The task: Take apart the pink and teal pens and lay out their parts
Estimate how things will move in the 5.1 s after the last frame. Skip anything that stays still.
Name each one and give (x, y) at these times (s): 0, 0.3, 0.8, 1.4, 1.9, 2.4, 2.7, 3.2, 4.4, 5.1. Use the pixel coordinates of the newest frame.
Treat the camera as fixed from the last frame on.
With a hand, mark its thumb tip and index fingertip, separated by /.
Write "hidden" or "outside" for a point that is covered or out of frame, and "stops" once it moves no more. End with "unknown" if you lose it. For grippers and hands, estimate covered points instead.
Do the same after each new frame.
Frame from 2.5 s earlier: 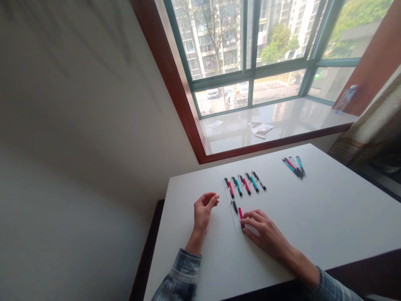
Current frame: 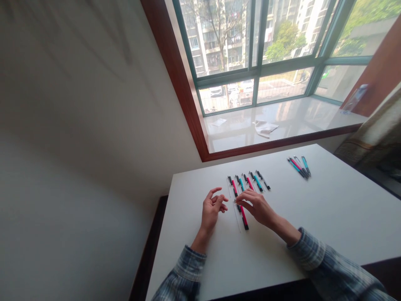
left hand: (225, 195)/(223, 189) (236, 202)/(235, 201) (233, 200)/(232, 196) (231, 199)/(230, 196) (231, 199)/(230, 196) (231, 203)/(234, 201) (230, 204)/(234, 202) (231, 204)/(235, 203) (231, 205)/(235, 203) (236, 205)/(236, 208)
right hand: (238, 202)/(237, 205) (239, 201)/(238, 204) (238, 205)/(237, 209) (238, 209)/(236, 212) (238, 209)/(236, 210) (239, 211)/(238, 212) (239, 214)/(238, 217) (239, 212)/(238, 217) (238, 213)/(238, 215) (235, 206)/(236, 208)

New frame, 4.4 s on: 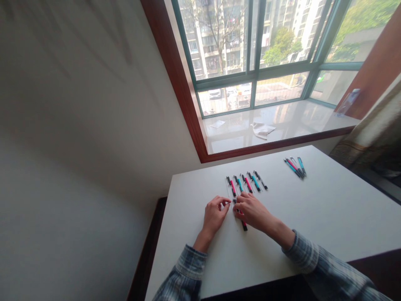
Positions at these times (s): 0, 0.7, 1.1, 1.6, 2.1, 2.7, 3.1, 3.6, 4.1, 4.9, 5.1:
pink pen barrel: (244, 224) (244, 224) (244, 224) (244, 224) (244, 224) (244, 224) (242, 216) stops
right hand: (236, 212)/(236, 214) (232, 205)/(234, 207) (235, 202)/(235, 203) (234, 207)/(233, 208) (234, 208)/(233, 207) (249, 235)/(240, 204) (250, 231)/(239, 203) (250, 229)/(238, 200) (250, 229)/(238, 200) (249, 227)/(240, 199) (258, 194)/(254, 182)

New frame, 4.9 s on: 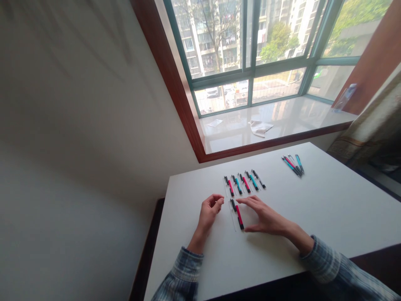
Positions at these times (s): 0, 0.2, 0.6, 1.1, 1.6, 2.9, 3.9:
teal pen barrel: (290, 166) (290, 166) (289, 164) (288, 163) (257, 171) (228, 200) (225, 199)
black pen grip: (284, 160) (284, 160) (284, 159) (282, 159) (250, 172) (237, 195) (232, 194)
left hand: (225, 199)/(225, 199) (225, 198)/(224, 199) (224, 196)/(224, 198) (225, 197)/(225, 198) (222, 194)/(226, 195) (232, 200)/(235, 198) (231, 200)/(232, 198)
right hand: (247, 228)/(237, 200) (255, 194)/(251, 182) (288, 158)/(289, 159) (286, 165)/(285, 164) (261, 175)/(255, 172) (239, 189)/(251, 199) (237, 192)/(237, 195)

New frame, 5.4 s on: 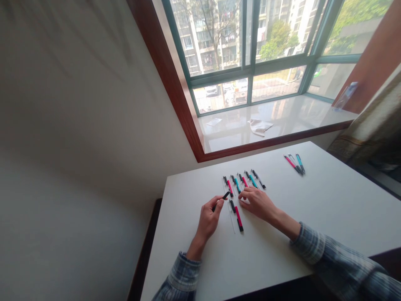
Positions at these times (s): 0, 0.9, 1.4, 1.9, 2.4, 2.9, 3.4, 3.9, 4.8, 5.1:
teal pen barrel: (217, 204) (222, 206) (226, 209) (227, 210) (226, 211) (224, 215) (223, 216) (223, 216) (222, 212) (222, 212)
black pen grip: (226, 196) (231, 198) (234, 203) (234, 200) (231, 198) (229, 201) (228, 202) (228, 198) (250, 201) (251, 206)
left hand: (224, 200)/(227, 198) (229, 204)/(232, 204) (234, 207)/(235, 211) (231, 205)/(234, 214) (229, 206)/(236, 210) (228, 205)/(234, 213) (227, 205)/(233, 217) (227, 205)/(233, 218) (224, 204)/(230, 207) (224, 204)/(230, 207)
right hand: (241, 200)/(240, 201) (234, 199)/(248, 205) (233, 199)/(240, 206) (232, 203)/(230, 192) (230, 203)/(228, 188) (230, 202)/(227, 187) (230, 201)/(226, 185) (230, 197)/(228, 183) (250, 201)/(246, 200) (251, 209)/(248, 208)

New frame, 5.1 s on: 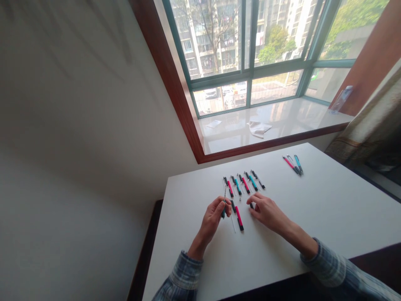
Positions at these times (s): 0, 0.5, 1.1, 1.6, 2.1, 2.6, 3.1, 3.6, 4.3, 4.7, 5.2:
black pen grip: (251, 205) (252, 207) (243, 202) stops
thin white ink refill: (225, 193) (224, 192) (224, 192) (225, 191) (225, 192) (225, 196) (228, 199) (235, 195) (227, 186) (231, 202) (254, 201)
left hand: (225, 201)/(230, 205) (224, 201)/(230, 204) (224, 200)/(229, 203) (224, 200)/(230, 204) (224, 200)/(230, 203) (224, 201)/(229, 204) (228, 203)/(230, 211) (228, 203)/(228, 213) (225, 200)/(226, 205) (233, 206)/(233, 212) (231, 203)/(232, 208)
right hand: (251, 208)/(248, 206) (256, 213)/(243, 199) (249, 209)/(238, 185) (249, 210)/(238, 187) (248, 210)/(238, 189) (239, 199)/(237, 190) (228, 202)/(227, 203) (242, 184)/(240, 187) (246, 187)/(245, 191) (232, 203)/(230, 205) (260, 214)/(262, 219)

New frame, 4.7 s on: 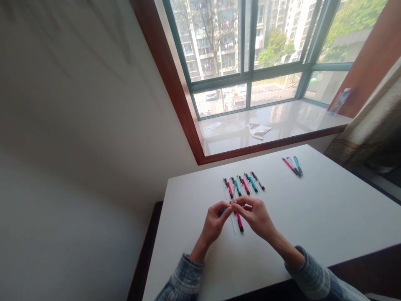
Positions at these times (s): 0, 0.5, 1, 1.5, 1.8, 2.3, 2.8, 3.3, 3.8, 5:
thin white ink refill: (232, 203) (255, 203) (255, 226) (257, 227) (255, 226) (255, 226) (251, 223) (246, 218) (244, 216) (244, 216)
right hand: (233, 204)/(232, 206) (261, 216)/(263, 220) (268, 235)/(268, 240) (271, 239)/(268, 243) (270, 240)/(268, 245) (268, 241)/(266, 247) (261, 237)/(258, 242) (253, 232)/(249, 234) (250, 228)/(246, 230) (251, 228)/(246, 229)

